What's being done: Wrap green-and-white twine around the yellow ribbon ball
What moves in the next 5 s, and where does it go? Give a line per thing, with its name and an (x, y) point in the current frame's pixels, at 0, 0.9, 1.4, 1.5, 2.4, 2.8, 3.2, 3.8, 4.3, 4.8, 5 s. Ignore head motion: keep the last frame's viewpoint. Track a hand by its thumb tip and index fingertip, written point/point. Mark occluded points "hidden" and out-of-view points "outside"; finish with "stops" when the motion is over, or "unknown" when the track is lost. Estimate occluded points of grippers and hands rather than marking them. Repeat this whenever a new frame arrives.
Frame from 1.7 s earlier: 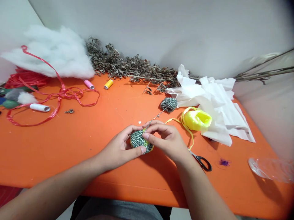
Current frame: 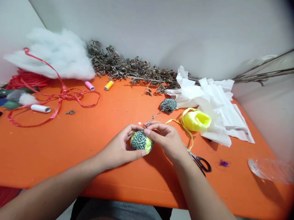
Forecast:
yellow ribbon ball wrapped in twine: (142, 142) (138, 137) (139, 141) (141, 142) (143, 145) (144, 147) (145, 147) (140, 141) (139, 139) (141, 141) (141, 140)
left hand: (148, 151)/(143, 133) (146, 146)/(142, 126) (147, 150)/(144, 129) (147, 152)/(145, 131) (147, 154)/(146, 139) (146, 159)/(148, 143) (144, 160)/(147, 146) (147, 150)/(140, 120) (145, 140)/(142, 128) (146, 150)/(145, 130) (146, 150)/(144, 128)

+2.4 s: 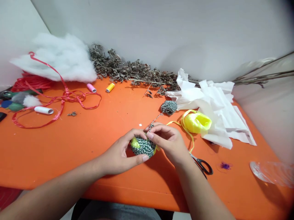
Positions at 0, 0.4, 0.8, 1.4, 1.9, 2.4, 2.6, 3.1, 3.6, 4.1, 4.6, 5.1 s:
yellow ribbon ball wrapped in twine: (143, 147) (145, 148) (146, 148) (141, 143) (139, 140) (142, 142) (142, 142) (141, 143) (143, 145) (145, 145) (142, 144) (141, 141)
left hand: (147, 156)/(146, 140) (147, 160)/(148, 144) (145, 162)/(147, 148) (147, 151)/(141, 122) (146, 141)/(143, 129) (147, 151)/(145, 132) (147, 152)/(145, 130) (148, 147)/(146, 133) (148, 154)/(146, 134) (148, 158)/(149, 134) (149, 152)/(145, 136) (147, 146)/(143, 132)
right hand: (147, 135)/(149, 136) (147, 136)/(149, 136) (148, 135)/(151, 136) (144, 139)/(146, 137) (143, 136)/(143, 136) (146, 133)/(148, 133) (146, 133)/(149, 133) (145, 132)/(147, 133) (146, 132)/(148, 133) (148, 130)/(150, 131) (147, 134)/(149, 133) (150, 130)/(152, 130)

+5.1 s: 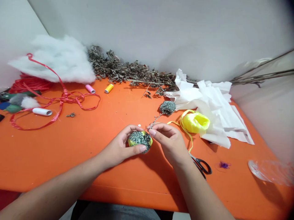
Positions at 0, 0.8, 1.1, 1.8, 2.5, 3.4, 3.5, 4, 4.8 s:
yellow ribbon ball wrapped in twine: (140, 142) (141, 145) (141, 145) (139, 143) (142, 145) (143, 143) (143, 142) (141, 145) (144, 146)
left hand: (146, 147)/(142, 133) (147, 154)/(142, 136) (147, 156)/(142, 137) (146, 145)/(142, 131) (147, 157)/(144, 134) (147, 153)/(144, 134) (147, 154)/(144, 133) (147, 149)/(143, 134) (148, 159)/(146, 135)
right hand: (148, 131)/(151, 131) (144, 134)/(147, 135) (144, 136)/(146, 136) (141, 137)/(143, 137) (145, 133)/(148, 133) (148, 131)/(150, 131) (148, 131)/(150, 132) (143, 136)/(144, 137) (149, 134)/(151, 135)

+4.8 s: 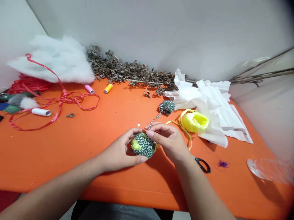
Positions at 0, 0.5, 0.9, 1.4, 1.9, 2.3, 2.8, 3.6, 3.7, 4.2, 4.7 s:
yellow ribbon ball wrapped in twine: (143, 145) (144, 146) (140, 146) (140, 145) (141, 146) (140, 144) (140, 145) (142, 145) (142, 145) (143, 146) (138, 143)
left hand: (147, 158)/(145, 134) (144, 159)/(146, 136) (146, 152)/(143, 136) (145, 153)/(141, 134) (145, 157)/(143, 136) (144, 156)/(143, 134) (145, 147)/(144, 136) (142, 156)/(145, 135) (141, 157)/(145, 136) (141, 157)/(145, 136) (142, 143)/(140, 129)
right hand: (147, 133)/(150, 134) (148, 134)/(150, 134) (142, 136)/(143, 138) (141, 137)/(143, 137) (142, 133)/(145, 136) (143, 134)/(145, 135) (142, 135)/(144, 136) (147, 131)/(149, 132) (147, 130)/(149, 132) (146, 132)/(149, 133) (141, 135)/(144, 135)

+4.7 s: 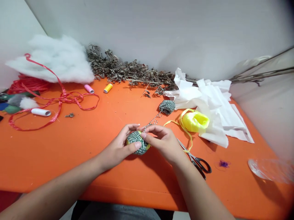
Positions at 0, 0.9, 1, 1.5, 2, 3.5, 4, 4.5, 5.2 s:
yellow ribbon ball wrapped in twine: (138, 143) (138, 138) (138, 139) (138, 141) (139, 144) (138, 140) (141, 143) (143, 146) (142, 148)
left hand: (142, 143)/(140, 129) (139, 135)/(141, 127) (139, 135)/(141, 128) (144, 146)/(143, 129) (143, 153)/(140, 130) (145, 149)/(139, 130) (145, 155)/(144, 133) (145, 158)/(146, 135) (146, 153)/(143, 137)
right hand: (141, 135)/(144, 135) (144, 131)/(147, 132) (144, 132)/(146, 132) (141, 135)/(144, 136) (143, 134)/(146, 134) (144, 132)/(147, 133) (146, 132)/(148, 133) (145, 133)/(148, 134) (144, 135)/(147, 135)

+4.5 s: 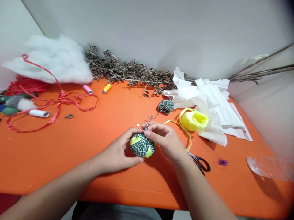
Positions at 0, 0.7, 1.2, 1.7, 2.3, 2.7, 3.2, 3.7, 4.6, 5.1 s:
yellow ribbon ball wrapped in twine: (142, 145) (141, 148) (143, 147) (144, 147) (145, 147) (145, 147) (139, 142) (141, 147) (142, 145) (147, 182)
green-and-white twine strand: (148, 125) (147, 125) (149, 125) (148, 126) (148, 126) (149, 126) (145, 124) (146, 125) (146, 123) (194, 121)
left hand: (144, 158)/(145, 135) (145, 152)/(142, 137) (146, 158)/(144, 136) (145, 157)/(142, 141) (143, 162)/(148, 150) (140, 158)/(148, 151) (142, 143)/(139, 130) (144, 153)/(142, 137) (145, 144)/(146, 134) (145, 197)/(156, 177)
right hand: (144, 133)/(147, 134) (143, 135)/(146, 135) (146, 132)/(148, 133) (144, 134)/(147, 136) (144, 133)/(146, 135) (144, 134)/(145, 135) (140, 133)/(142, 133) (142, 134)/(143, 135) (139, 130)/(140, 132) (233, 57)/(207, 83)

